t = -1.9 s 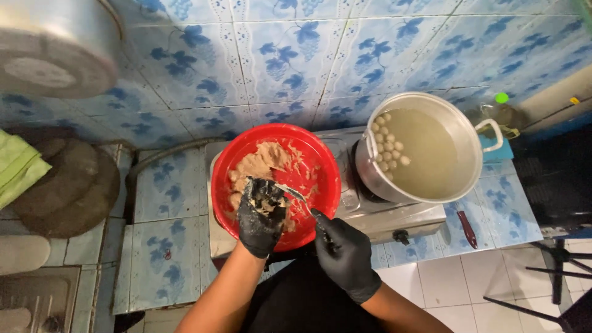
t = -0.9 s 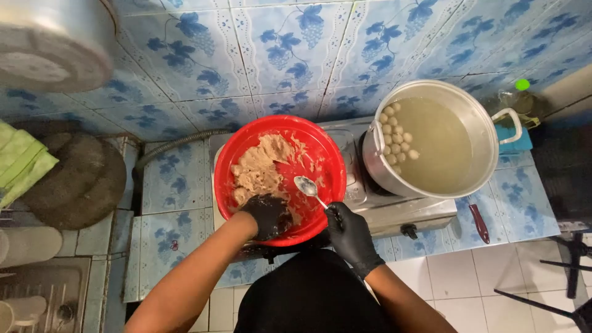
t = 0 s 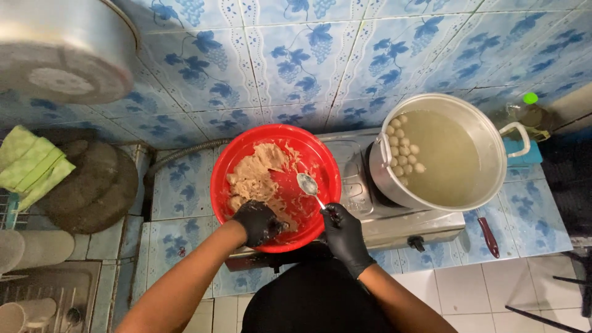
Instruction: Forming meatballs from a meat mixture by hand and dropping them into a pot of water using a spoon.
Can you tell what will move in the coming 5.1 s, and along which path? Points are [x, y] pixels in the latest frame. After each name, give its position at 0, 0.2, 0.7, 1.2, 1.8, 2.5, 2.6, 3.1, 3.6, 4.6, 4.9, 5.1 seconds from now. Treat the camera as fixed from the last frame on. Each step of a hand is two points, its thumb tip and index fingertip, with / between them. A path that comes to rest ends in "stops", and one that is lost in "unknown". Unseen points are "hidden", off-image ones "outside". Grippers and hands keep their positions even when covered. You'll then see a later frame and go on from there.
metal spoon: [317, 198] [318, 199] [332, 205] [337, 223] [372, 223] [354, 231] [356, 232] [392, 245] [413, 218] [497, 166] [591, 147] [534, 169]
small beige meatball: hidden hidden [263, 197] [264, 189] [277, 201] [299, 224] [304, 225] [338, 226] [350, 230] [445, 167] hidden hidden
left hand: [282, 230]/[271, 227] [272, 196]/[277, 203] [279, 193]/[274, 207] [278, 194]/[284, 185] [296, 196]/[287, 208] [314, 215]/[301, 233] [321, 219]/[308, 233] [362, 221]/[369, 228] [376, 219]/[376, 225] [417, 222]/[409, 239] [399, 214]/[413, 222] [424, 212]/[420, 223]
right hand: [323, 208]/[321, 210] [323, 208]/[320, 210] [343, 222]/[338, 216] [362, 243]/[353, 234] [416, 248]/[397, 226] [406, 250]/[382, 236] [406, 251]/[383, 238] [434, 261]/[412, 249] [448, 203]/[428, 210] [512, 180]/[498, 168] outside [587, 177]/[566, 169]

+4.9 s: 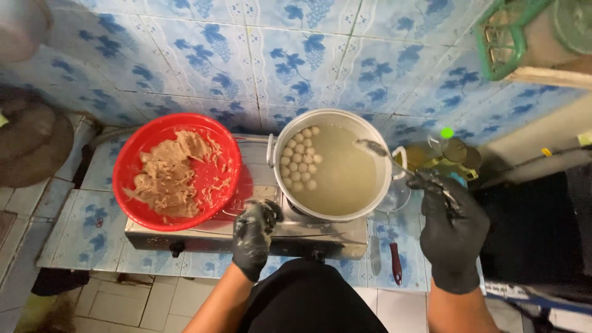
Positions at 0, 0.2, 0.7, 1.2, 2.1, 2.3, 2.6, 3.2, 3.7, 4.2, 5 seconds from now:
metal spoon: [400, 165] [369, 182] [341, 187] [227, 206] [149, 211] [153, 211] [176, 212] [286, 198] [343, 162] [364, 168] [242, 210]
small beige meatball: [259, 222] [263, 218] [222, 197] [214, 211] [211, 206] [216, 206] [227, 208] [271, 197] [341, 160] [357, 198] [357, 198]
left hand: [252, 205]/[267, 216] [282, 210]/[272, 217] [219, 192]/[223, 189] [201, 198]/[184, 219] [184, 196]/[186, 202] [190, 197]/[191, 204] [206, 198]/[201, 209] [236, 201]/[222, 209] [229, 191]/[217, 201] [201, 174]/[196, 182] [199, 202]/[197, 183]
right hand: [429, 187]/[421, 177] [406, 195]/[394, 186] [379, 201]/[369, 189] [275, 214]/[262, 207] [165, 227]/[171, 215] [166, 227]/[170, 215] [191, 223]/[195, 216] [319, 207]/[312, 194] [348, 172]/[343, 167] [403, 206]/[385, 213] [265, 218]/[261, 213]

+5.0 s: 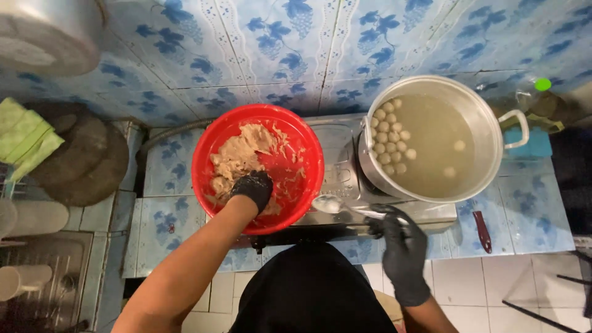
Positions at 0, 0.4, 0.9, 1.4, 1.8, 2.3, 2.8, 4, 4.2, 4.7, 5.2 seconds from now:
metal spoon: [356, 210] [331, 214] [301, 190] [305, 185] [306, 187] [326, 191] [320, 196] [297, 206] [297, 207] [287, 221] [330, 194]
small beige meatball: hidden hidden hidden hidden hidden [258, 187] [249, 175] [261, 202] [263, 205] [270, 207] [295, 193]
left hand: [278, 200]/[268, 179] [263, 197]/[266, 188] [266, 204]/[267, 187] [265, 202]/[268, 187] [261, 171]/[271, 169] [276, 184]/[269, 187] [258, 172]/[264, 166] [272, 196]/[265, 207] [273, 197]/[267, 207] [281, 200]/[281, 203] [284, 197]/[282, 192]
right hand: [390, 217]/[377, 210] [367, 221]/[353, 211] [333, 197]/[323, 189] [334, 195]/[325, 187] [335, 196]/[327, 187] [359, 207]/[349, 195] [356, 213]/[345, 200] [343, 220]/[332, 207] [343, 221]/[332, 208] [318, 231]/[311, 218] [376, 194]/[361, 190]

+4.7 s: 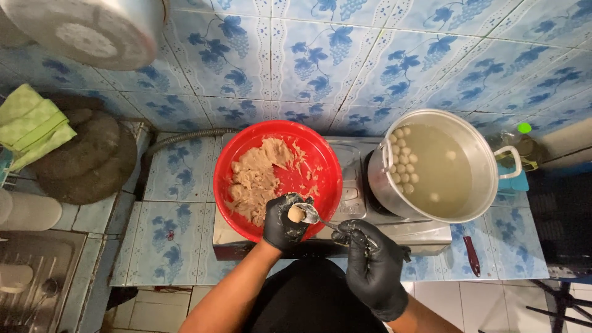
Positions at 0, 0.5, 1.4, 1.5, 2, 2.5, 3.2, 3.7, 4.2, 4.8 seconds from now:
metal spoon: [327, 224] [353, 205] [444, 168] [449, 169] [549, 159] [367, 209] [324, 192] [325, 188] [330, 195] [335, 200]
small beige meatball: [296, 214] [321, 202] [430, 167] [436, 166] [427, 151] stops
left hand: [307, 208]/[306, 211] [304, 207]/[301, 202] [332, 185]/[326, 191] [336, 187]/[330, 194] [308, 188]/[302, 203] [287, 205]/[284, 189] [273, 203]/[271, 186] [278, 210]/[276, 194] [273, 175]/[280, 176] [283, 187]/[282, 175]
right hand: [358, 234]/[349, 222] [397, 207]/[383, 203] [453, 174]/[446, 168] [456, 174]/[449, 169] [585, 184]/[560, 178] [397, 218]/[385, 207] [348, 201]/[339, 193] [348, 199]/[340, 191] [354, 204]/[347, 196] [366, 215]/[358, 204]

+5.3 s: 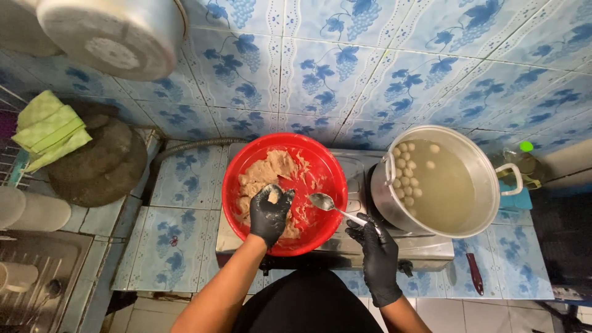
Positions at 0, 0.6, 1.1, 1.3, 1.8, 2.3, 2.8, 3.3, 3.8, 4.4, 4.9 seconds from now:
metal spoon: [338, 210] [342, 210] [343, 209] [341, 199] [339, 195] [339, 196] [338, 200] [346, 200] [333, 217] [329, 227] [398, 205]
small beige meatball: [273, 196] [280, 199] [288, 193] [282, 200] [279, 191] [277, 197] [277, 206] [284, 203] [291, 218] [298, 218] [365, 192]
left hand: [293, 192]/[286, 198] [296, 198]/[293, 200] [292, 195]/[296, 194] [299, 198]/[295, 200] [285, 189]/[289, 183] [281, 198]/[292, 213] [300, 202]/[291, 207] [301, 199]/[300, 206] [303, 212]/[297, 223] [315, 213]/[315, 218] [314, 207]/[302, 215]
right hand: [369, 226]/[361, 215] [375, 228]/[367, 216] [380, 226]/[370, 212] [379, 219]/[369, 205] [384, 217]/[371, 203] [382, 217]/[370, 202] [381, 220]/[367, 206] [389, 222]/[378, 208] [378, 232]/[363, 223] [365, 234]/[353, 229] [440, 205]/[435, 211]

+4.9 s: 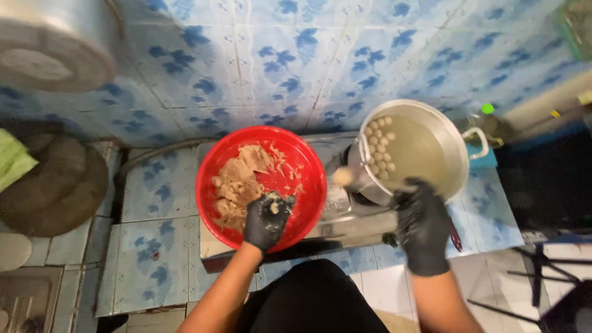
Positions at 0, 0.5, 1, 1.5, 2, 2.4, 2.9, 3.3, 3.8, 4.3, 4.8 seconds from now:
metal spoon: [375, 185] [430, 153] [449, 150] [393, 188] [320, 194] [318, 194] [317, 193] [335, 195] [343, 197] [347, 196] [356, 190]
small beige meatball: [342, 177] [413, 151] [443, 137] stops
left hand: [294, 200]/[283, 210] [295, 196]/[289, 205] [298, 198]/[293, 204] [275, 207]/[264, 186] [257, 206]/[252, 195] [257, 208]/[252, 201] [285, 201]/[272, 190] [271, 182]/[273, 184] [278, 183]/[273, 180] [282, 189]/[277, 189] [289, 189]/[289, 189]
right hand: [414, 180]/[411, 186] [448, 157]/[440, 151] [464, 162]/[454, 153] [428, 201]/[414, 190] [336, 202]/[326, 193] [331, 197]/[322, 192] [335, 193]/[325, 191] [362, 198]/[350, 192] [373, 201]/[360, 193] [383, 202]/[369, 192] [396, 199]/[381, 189]

